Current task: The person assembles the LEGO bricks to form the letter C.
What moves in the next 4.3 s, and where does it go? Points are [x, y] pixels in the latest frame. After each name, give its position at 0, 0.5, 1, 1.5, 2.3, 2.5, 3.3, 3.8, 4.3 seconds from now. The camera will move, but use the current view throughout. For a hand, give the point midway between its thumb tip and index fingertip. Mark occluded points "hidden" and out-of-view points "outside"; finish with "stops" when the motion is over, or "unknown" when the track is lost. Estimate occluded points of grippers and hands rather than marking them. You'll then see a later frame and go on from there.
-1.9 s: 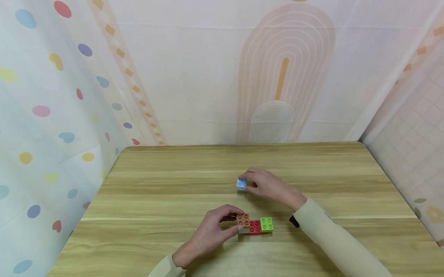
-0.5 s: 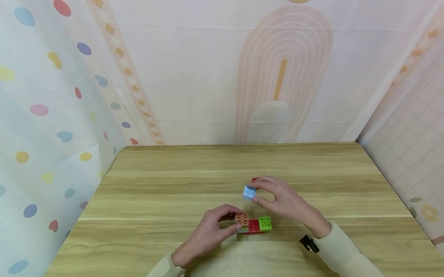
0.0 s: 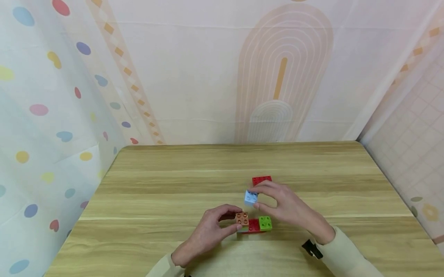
light blue square brick: [251, 197] [248, 205] [247, 209] [245, 214] stops
right hand: [240, 198] [238, 206] [236, 209] [235, 215] [233, 218] [233, 218] [232, 220] [238, 208] [248, 190]

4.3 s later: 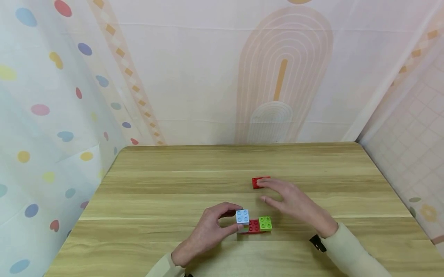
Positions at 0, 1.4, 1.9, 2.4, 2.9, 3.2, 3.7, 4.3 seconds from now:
red rectangular brick: [259, 182] [261, 183] [262, 184] [263, 185] [265, 186] [265, 188] [264, 192] [261, 197]

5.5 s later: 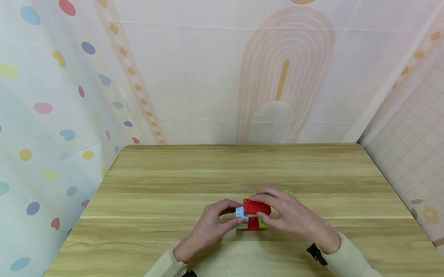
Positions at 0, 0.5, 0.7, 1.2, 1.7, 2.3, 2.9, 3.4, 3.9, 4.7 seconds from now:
lime green square brick: [288, 192] [288, 192] [288, 192] [288, 192] [288, 192] [288, 192] [290, 197] [288, 197] [288, 198] [287, 204]
right hand: [243, 206] [242, 210] [241, 211] [241, 211] [251, 203] [274, 195] [273, 194] [273, 196] [273, 195] [270, 203]

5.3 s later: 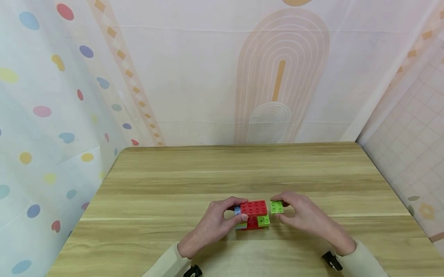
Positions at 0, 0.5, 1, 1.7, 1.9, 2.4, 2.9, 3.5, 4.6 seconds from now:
lime green square brick: [277, 207] [272, 212] [270, 211] [269, 212] [269, 212] [269, 211] [270, 210] [269, 210] [269, 206]
right hand: [263, 207] [257, 212] [254, 212] [251, 212] [252, 211] [252, 210] [252, 210] [253, 209] [250, 204]

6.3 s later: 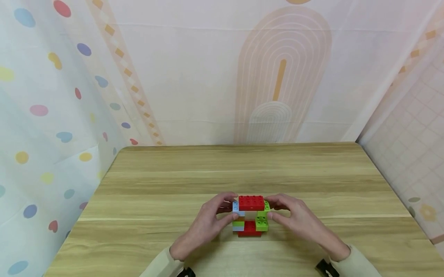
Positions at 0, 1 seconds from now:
red rectangular brick: [251, 203] [247, 192]
lime green square brick: [266, 208] [259, 200]
left hand: [228, 205] [225, 195]
right hand: [254, 206] [249, 197]

